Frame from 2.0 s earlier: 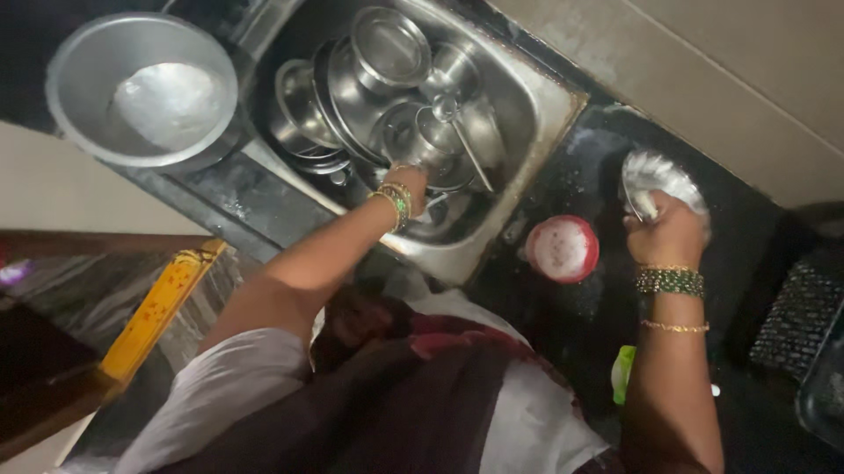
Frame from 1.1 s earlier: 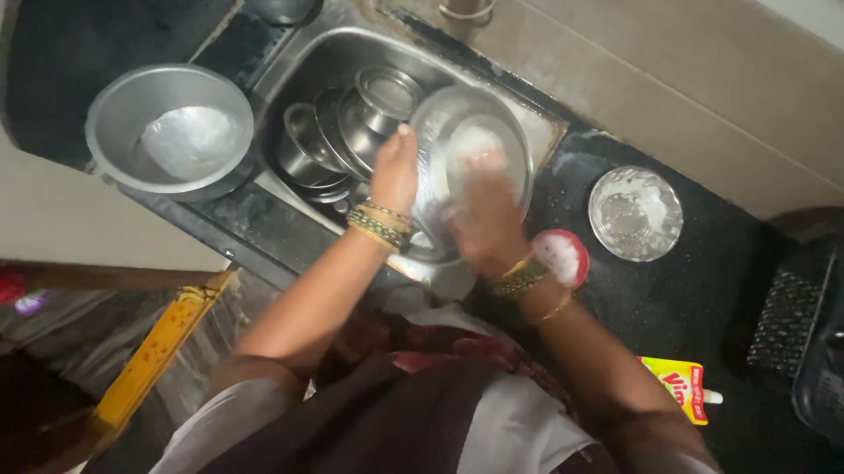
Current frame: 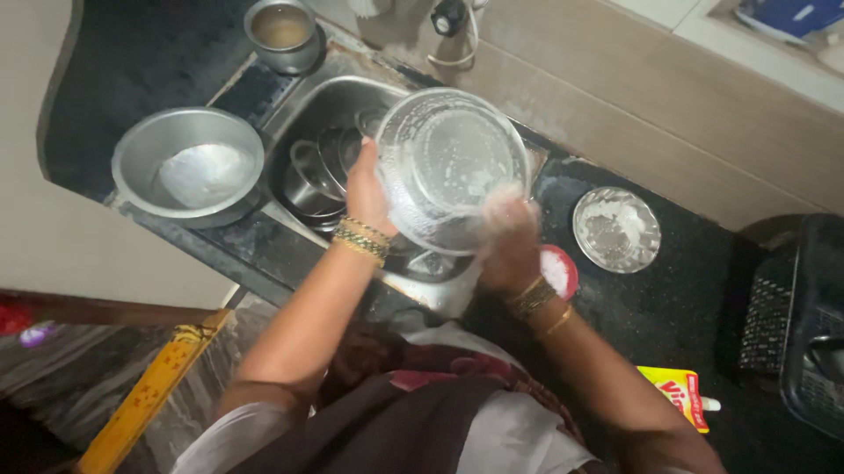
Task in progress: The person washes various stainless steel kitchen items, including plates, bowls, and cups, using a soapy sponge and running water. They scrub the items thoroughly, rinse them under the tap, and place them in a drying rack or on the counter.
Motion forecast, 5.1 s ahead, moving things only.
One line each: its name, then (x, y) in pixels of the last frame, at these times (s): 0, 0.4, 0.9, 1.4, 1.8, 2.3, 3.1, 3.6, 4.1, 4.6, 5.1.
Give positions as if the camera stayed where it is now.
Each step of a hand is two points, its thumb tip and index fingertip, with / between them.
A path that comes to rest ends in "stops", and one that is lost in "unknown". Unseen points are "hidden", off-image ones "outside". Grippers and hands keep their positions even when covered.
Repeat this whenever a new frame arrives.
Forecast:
medium deep steel plate: (452, 169) (469, 206) (471, 193) (467, 179) (481, 169) (471, 158) (453, 159) (493, 199) (478, 167) (514, 171) (614, 231)
soapy sponge: (504, 199) (462, 145) (504, 129) (460, 214) (499, 196) (456, 202) (471, 202) (462, 183) (461, 191) (501, 203) (588, 239)
left hand: (372, 137)/(404, 137) (418, 148)/(447, 166) (403, 148)/(437, 153) (414, 157)/(451, 165) (424, 174)/(443, 174) (415, 165)/(421, 155) (410, 157)/(413, 150) (436, 172)/(445, 170) (433, 157)/(435, 142) (449, 158)/(475, 167) (398, 228)/(388, 232)
right hand: (475, 233)/(482, 206) (455, 197)/(457, 154) (474, 175)/(490, 133) (455, 236)/(455, 210) (453, 234)/(463, 200) (434, 241)/(449, 202) (473, 217)/(463, 202) (445, 230)/(454, 211) (440, 237)/(452, 202) (490, 223)/(491, 200) (580, 252)/(596, 235)

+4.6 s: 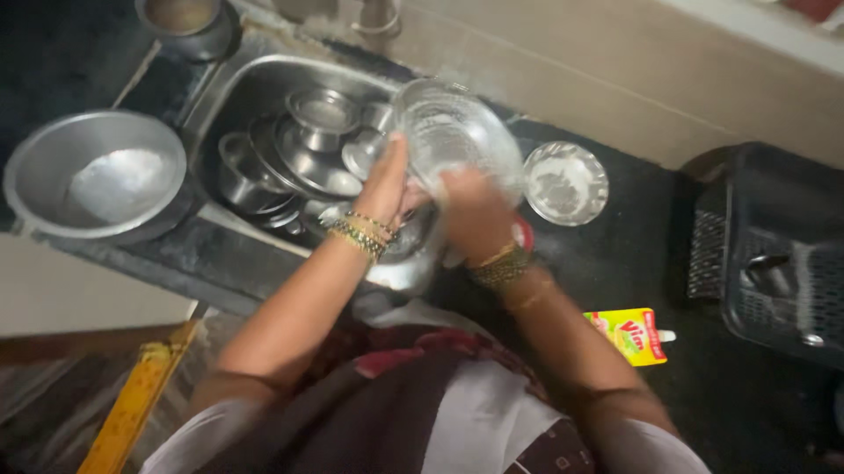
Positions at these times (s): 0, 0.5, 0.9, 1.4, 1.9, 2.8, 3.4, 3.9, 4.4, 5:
medium deep steel plate: (456, 145) (576, 194) (563, 180) stops
large rimmed steel plate: (319, 158) (319, 158) (319, 158) (319, 158) (319, 158) (292, 151) (187, 114) (147, 89) (239, 120) (321, 144)
soapy sponge: (446, 182) (546, 204) (499, 229) (506, 245) (496, 253) (495, 247) (461, 244) (461, 244) (461, 244) hidden
small steel bowl: hidden hidden (349, 240) (351, 219) (394, 238) (311, 230) stops
left hand: (395, 138)/(425, 144) (360, 216)/(351, 221) (365, 238)/(366, 236) (310, 178)/(313, 200) (400, 236)/(396, 229) (293, 222)/(310, 211) (292, 236)/(307, 222) (298, 218)/(302, 215) (312, 218)/(316, 214) (398, 160)/(393, 116)
right hand: (446, 201)/(445, 177) (544, 217)/(557, 198) (509, 234)/(505, 225) (514, 250)/(514, 236) (498, 264)/(498, 246) (498, 255)/(503, 240) (390, 130)/(388, 92) outside (383, 127)/(379, 128) (418, 146)/(405, 152)

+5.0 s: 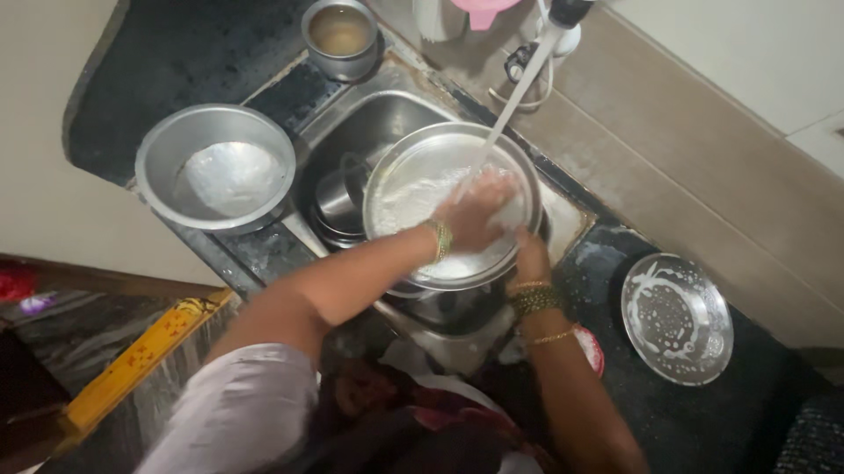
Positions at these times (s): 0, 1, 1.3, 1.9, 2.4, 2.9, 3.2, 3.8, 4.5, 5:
large rimmed steel plate: (452, 205) (457, 241) (423, 224) (440, 235) (478, 211) (484, 233) (428, 203) (464, 232) (443, 195) (394, 193)
black tap knob: (524, 63) (524, 63) (524, 63) (524, 63) (524, 63) (524, 63) (524, 63) (524, 63) (522, 74) (521, 81)
left hand: (505, 234)/(514, 192) (419, 315)/(456, 318) (430, 301)/(459, 283) (472, 212)/(476, 169) (400, 189)/(401, 160) (404, 192)/(409, 170) (353, 180)/(353, 153) (385, 194)/(391, 177) (379, 195)/(399, 167) (322, 188)/(328, 163)
right hand: (523, 223)/(507, 223) (532, 230)/(524, 221) (498, 240)/(499, 228) (518, 238)/(503, 235) (550, 235)/(554, 227) (403, 230)/(407, 192) (478, 281)/(469, 284) (394, 268)/(387, 225) (514, 66)/(531, 83) (540, 67)/(513, 82)

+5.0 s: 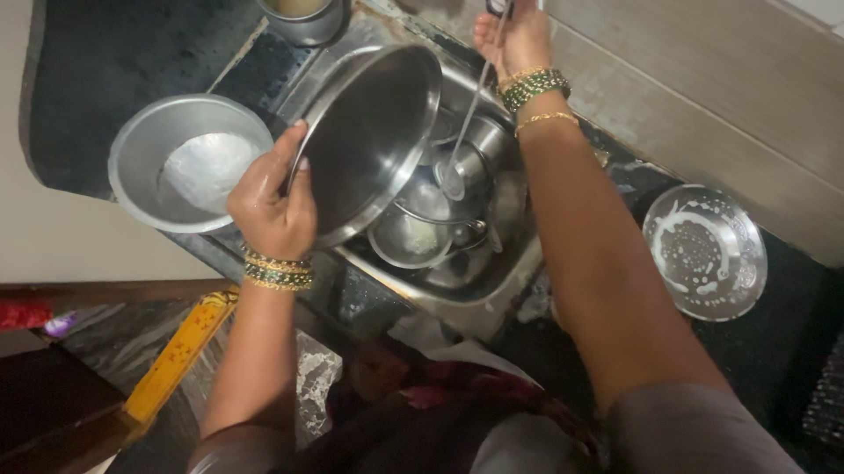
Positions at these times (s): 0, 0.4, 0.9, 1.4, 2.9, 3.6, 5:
large rimmed steel plate: (359, 145) (410, 187) (427, 176) (450, 180) (554, 210) (557, 178) (501, 163)
soapy sponge: (590, 314) (590, 314) (607, 299) (667, 343) (596, 256) (576, 189) (548, 259)
red soap bowl: (614, 301) (614, 301) (614, 302) (673, 346) (742, 461) stops
black tap knob: (502, 5) hidden hidden hidden hidden (567, 21) (567, 21)
left hand: (300, 158)/(297, 129) (322, 179)/(331, 153) (361, 171)/(360, 153) (385, 159)/(370, 158) (472, 179)/(490, 171) (474, 165)/(495, 142) (418, 162)/(454, 153)
right hand: outside/(497, 10) (537, 107)/(536, 117) (591, 309)/(602, 308) (640, 349)/(655, 323) (570, 276)/(572, 245) (515, 224)/(538, 193) (530, 257)/(534, 251)

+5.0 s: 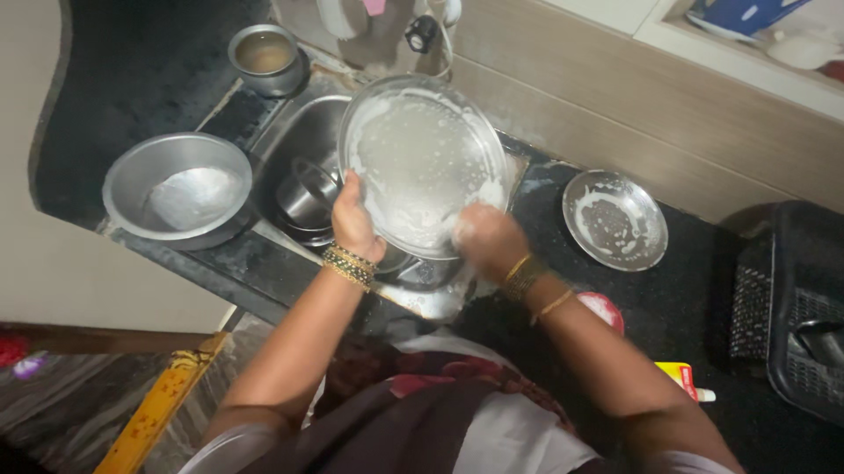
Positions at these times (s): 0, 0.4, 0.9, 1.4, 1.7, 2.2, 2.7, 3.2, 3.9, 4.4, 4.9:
large rimmed steel plate: (422, 166) (475, 194) (445, 180) (462, 184) (493, 215) (504, 175) (509, 188) (476, 177) (486, 219) (473, 168) (497, 182)
soapy sponge: (463, 226) (412, 179) (512, 159) (525, 183) (589, 156) (583, 161) (439, 198) (450, 198) (595, 134) (544, 160) (558, 177)
left hand: (351, 172)/(382, 163) (397, 169)/(428, 176) (370, 173)/(396, 169) (439, 177)/(381, 126) (439, 217)/(434, 194) (443, 244)/(450, 213) (447, 214)/(469, 190) (402, 179)/(448, 173) (423, 250)/(455, 231) (387, 164)/(443, 160) (404, 226)/(455, 182)
right hand: (460, 243)/(463, 237) (415, 252)/(408, 211) (497, 193)/(504, 156) (514, 186)/(514, 187) (564, 147)/(577, 145) (622, 114)/(581, 110) (436, 203)/(437, 185) (447, 213)/(453, 170) (561, 153)/(559, 138) (529, 161)/(545, 126) (587, 131)/(571, 110)

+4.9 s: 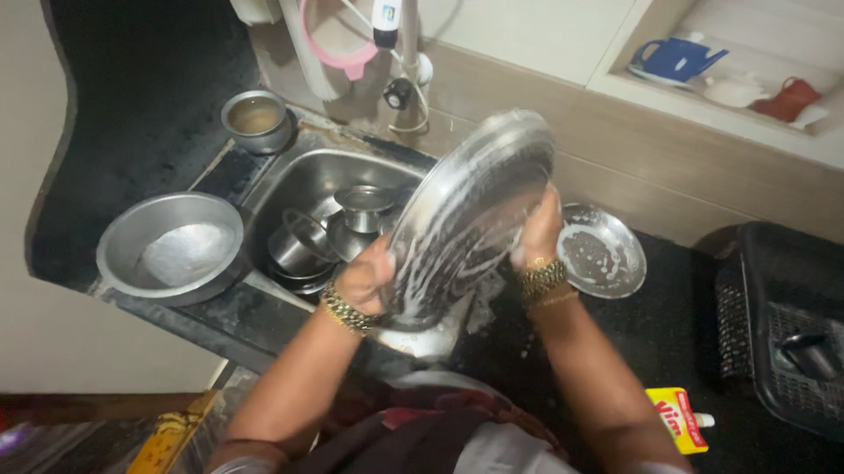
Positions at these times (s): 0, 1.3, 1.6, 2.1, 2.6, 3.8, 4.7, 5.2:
large rimmed steel plate: (468, 220) (509, 222) (493, 181) (586, 252) (592, 267) stops
large steel plate: hidden hidden hidden (362, 253) (362, 253) (360, 242) (379, 222) (446, 241)
soapy sponge: (530, 215) (573, 217) (544, 259) (616, 285) (559, 322) (582, 317) (533, 282) (508, 175)
small steel bowl: (370, 292) (370, 292) (370, 292) (370, 292) (358, 291) (385, 273) (385, 273) hidden
left hand: (385, 264)/(431, 222) (434, 254)/(477, 232) (396, 228)/(416, 197) (353, 260)/(358, 261) (380, 293)/(381, 290) (378, 265)/(386, 254) (343, 191)/(347, 207) (381, 233)/(401, 248)
right hand: (551, 172)/(535, 155) (590, 190)/(556, 175) (575, 221)/(547, 205) (605, 297)/(615, 282) (564, 328)/(563, 315) (565, 311)/(573, 303) (541, 268)/(530, 260) (501, 184)/(503, 159)

